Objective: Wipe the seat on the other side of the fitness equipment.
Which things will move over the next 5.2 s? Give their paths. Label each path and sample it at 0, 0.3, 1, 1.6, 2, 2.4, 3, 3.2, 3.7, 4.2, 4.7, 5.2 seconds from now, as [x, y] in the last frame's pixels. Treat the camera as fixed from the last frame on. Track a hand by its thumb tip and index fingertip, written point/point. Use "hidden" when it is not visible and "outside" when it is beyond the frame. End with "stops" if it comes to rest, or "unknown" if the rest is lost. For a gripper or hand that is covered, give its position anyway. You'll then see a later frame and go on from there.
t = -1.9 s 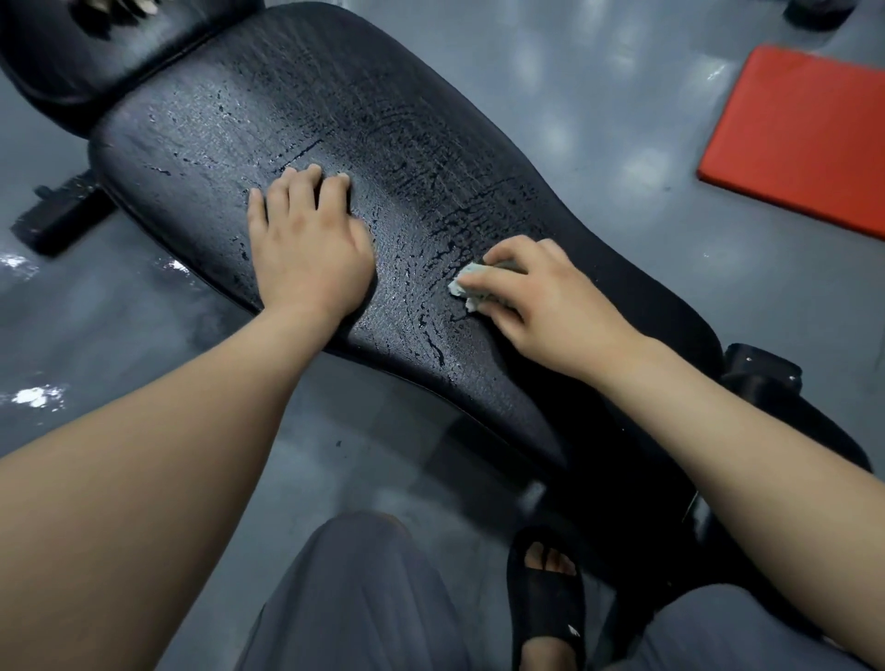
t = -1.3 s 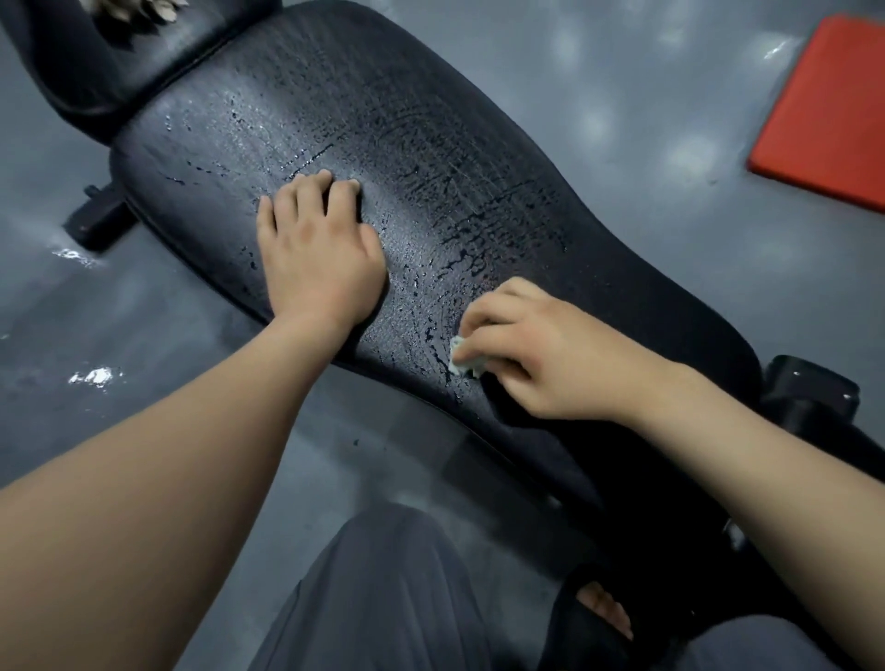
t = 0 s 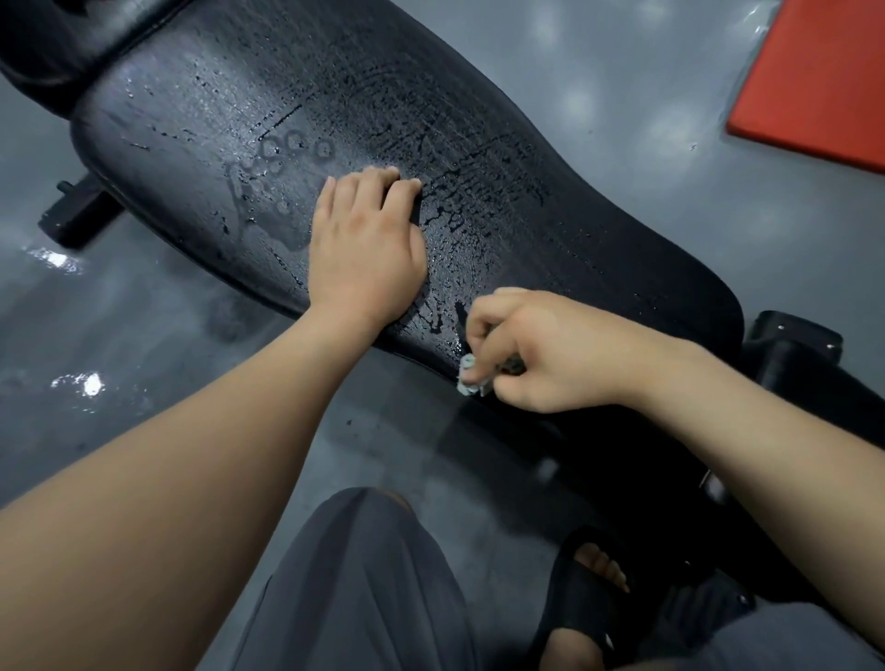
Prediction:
pale blue-green wipe: [473, 376] [462, 293] [505, 198] [515, 150] [519, 140] [587, 171] [592, 161] [580, 178] [579, 184] [582, 180] [580, 201] [585, 201]
left hand: [404, 223]/[407, 187] [403, 225]/[405, 189] [405, 225]/[405, 187] [407, 223]/[406, 187] [407, 222]/[405, 186] [406, 222]/[404, 188] [407, 221]/[406, 189] [407, 222]/[405, 188] [407, 223]/[405, 189] [409, 222]/[407, 190] [441, 219]/[446, 187] [443, 219]/[443, 188]
right hand: [490, 377]/[468, 385] [477, 297]/[461, 294] [511, 202]/[504, 193] [532, 154]/[516, 155] [535, 146]/[524, 149] [579, 175]/[584, 172] [605, 171]/[599, 129] [580, 178]/[561, 155] [576, 194]/[582, 182] [588, 198]/[585, 177] [581, 222]/[576, 200] [598, 222]/[588, 204]

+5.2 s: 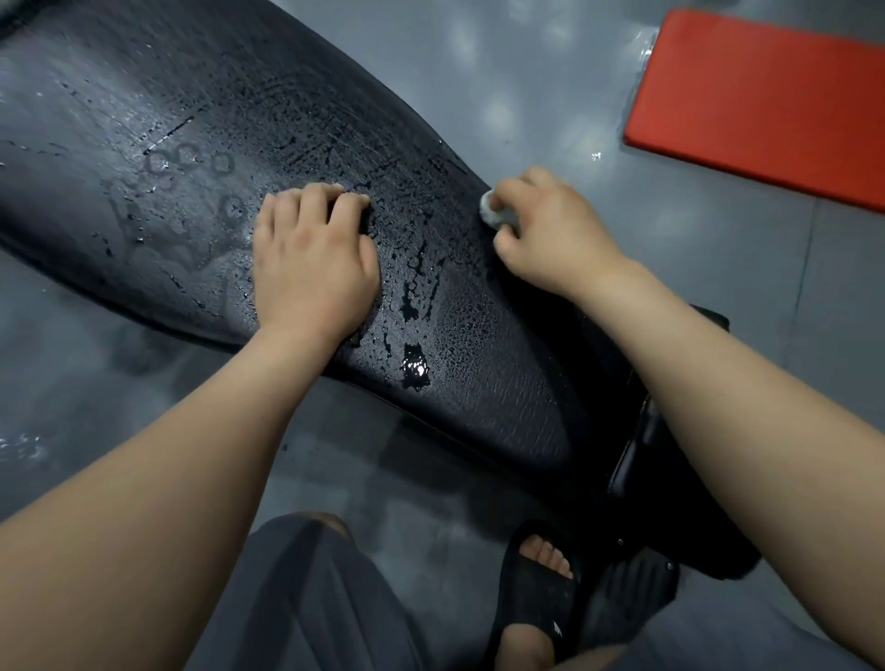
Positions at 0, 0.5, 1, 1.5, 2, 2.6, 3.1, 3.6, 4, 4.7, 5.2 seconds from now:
pale blue-green wipe: [494, 210] [550, 245] [552, 251] [489, 256] [467, 294] [463, 309] [427, 361] [463, 385] [462, 421] [488, 337] [491, 312]
left hand: [355, 233]/[354, 201] [353, 233]/[352, 203] [353, 235]/[351, 205] [355, 235]/[353, 205] [352, 239]/[350, 206] [354, 235]/[352, 205] [354, 238]/[352, 208] [354, 241]/[353, 211] [354, 240]/[350, 210] [352, 238]/[351, 211] [453, 267]/[457, 236]
right hand: [507, 229]/[497, 213] [548, 252]/[548, 241] [563, 267]/[535, 232] [511, 272]/[479, 252] [467, 311]/[460, 273] [467, 323]/[481, 306] [423, 375]/[436, 341] [463, 383]/[468, 355] [468, 428]/[476, 398] [488, 355]/[495, 321] [490, 316]/[488, 294]

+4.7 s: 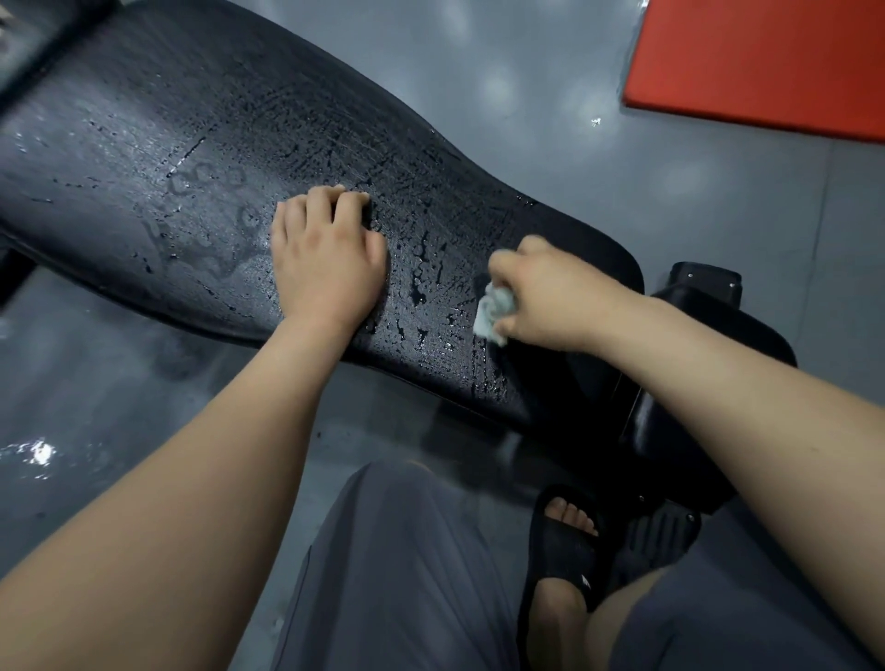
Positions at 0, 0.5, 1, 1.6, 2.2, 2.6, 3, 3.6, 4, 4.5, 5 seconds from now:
pale blue-green wipe: [492, 311] [493, 288] [523, 215] [555, 225] [578, 244] [609, 286] [573, 290] [589, 290] [570, 300] [578, 309] [622, 324]
left hand: [358, 231]/[355, 206] [454, 249]/[456, 219] stops
right hand: [494, 328]/[497, 296] [493, 291]/[489, 271] [549, 228]/[524, 187] [568, 224]/[561, 209] [581, 250]/[573, 234] [610, 271]/[626, 272] [577, 294]/[585, 273] [609, 286]/[606, 281] [590, 289]/[582, 288] [605, 302]/[596, 299] [637, 332]/[633, 325]

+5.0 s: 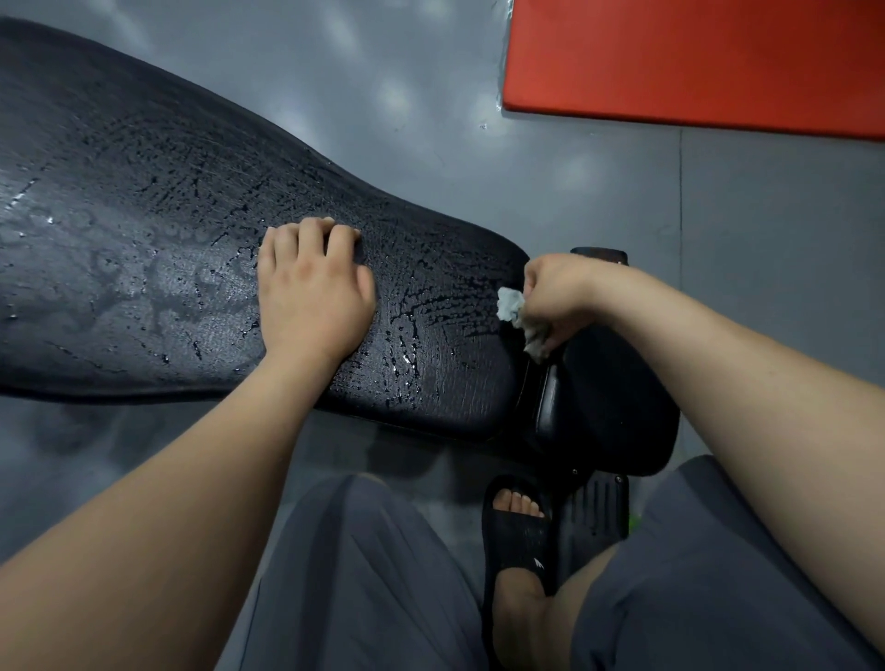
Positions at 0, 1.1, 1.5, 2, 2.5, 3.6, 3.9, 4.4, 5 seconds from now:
pale blue-green wipe: [519, 315] [449, 332] [433, 392] [466, 420] [472, 398] [464, 241] [542, 296] [589, 329] hidden
left hand: [351, 266]/[343, 242] [349, 266]/[340, 241] [350, 267]/[340, 243] [350, 266]/[340, 243] [350, 266]/[341, 241] [351, 266]/[343, 243] [350, 265]/[339, 241] [355, 271]/[346, 242] outside
right hand: [533, 321]/[528, 314] [451, 348]/[436, 328] [441, 391]/[415, 385] [491, 412]/[468, 421] [484, 385]/[469, 395] [483, 235]/[462, 228] [539, 271]/[547, 279] [575, 262]/[549, 250] [173, 229]/[161, 227]

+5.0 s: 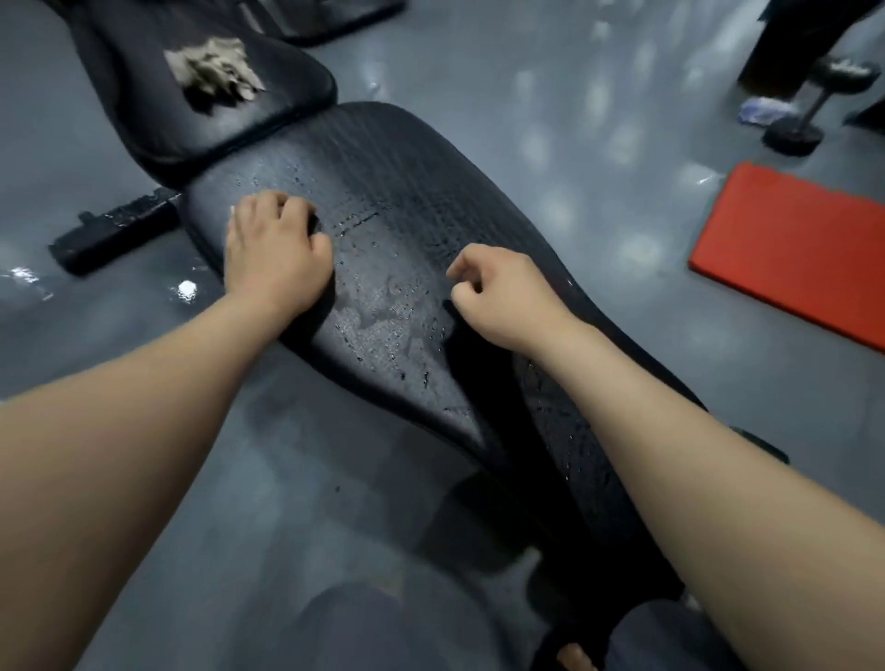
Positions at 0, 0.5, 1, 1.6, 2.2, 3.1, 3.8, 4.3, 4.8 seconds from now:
crumpled beige tissue: [214, 69] [214, 69] [197, 57] [228, 74] [322, 100] [259, 141] [326, 121] [350, 117] [381, 107]
left hand: [313, 234]/[304, 217] [294, 232]/[289, 213] [290, 232]/[284, 214] stops
right hand: [463, 285]/[451, 279] [348, 183]/[341, 183] [219, 75]/[222, 60] [248, 85]/[249, 84] [321, 102]/[326, 86] [259, 140]/[251, 140] [321, 127]/[332, 128] [351, 122]/[364, 130] [386, 110]/[398, 113]

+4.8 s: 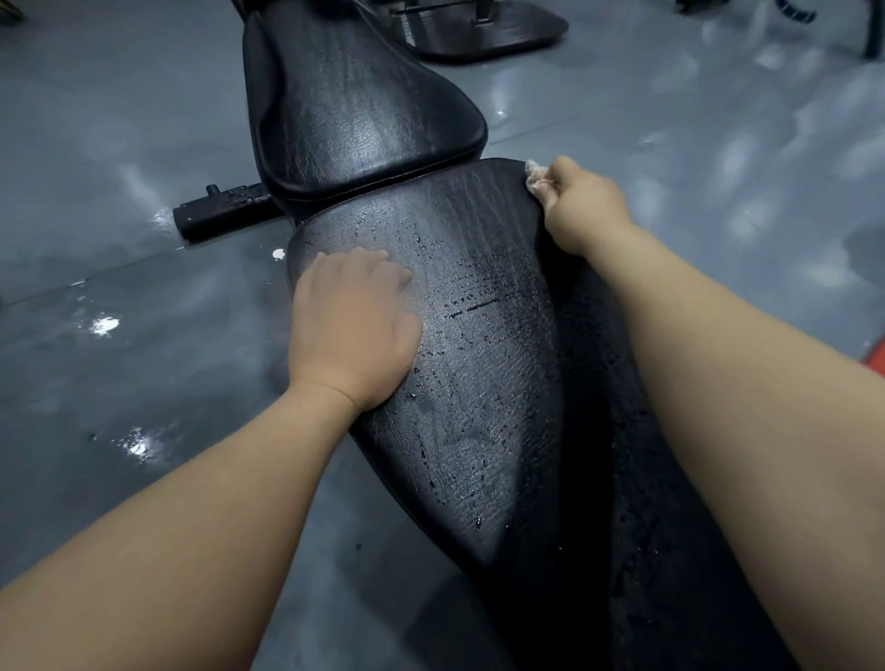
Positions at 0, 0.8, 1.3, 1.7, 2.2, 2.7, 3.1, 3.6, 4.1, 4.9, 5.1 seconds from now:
crumpled beige tissue: [536, 177] [562, 211] [538, 258] [525, 223] [485, 202] [468, 230] [438, 271] [412, 258] [385, 246] [339, 219] [369, 242]
left hand: [400, 310]/[395, 278] [401, 306]/[397, 278] [401, 307]/[396, 278] [400, 307]/[396, 280] [402, 305]/[396, 278] [404, 306]/[400, 277] [401, 307]/[395, 281] [397, 308]/[382, 288] [390, 309]/[375, 290] [384, 311]/[372, 299] [386, 314]/[375, 302]
right hand: [542, 183]/[552, 187] [565, 214]/[562, 217] [542, 275]/[535, 262] [531, 247]/[521, 234] [505, 229]/[490, 218] [496, 253]/[474, 237] [460, 282]/[437, 273] [424, 269]/[413, 273] [402, 263]/[381, 266] [352, 228]/[323, 214] [380, 260]/[354, 244]

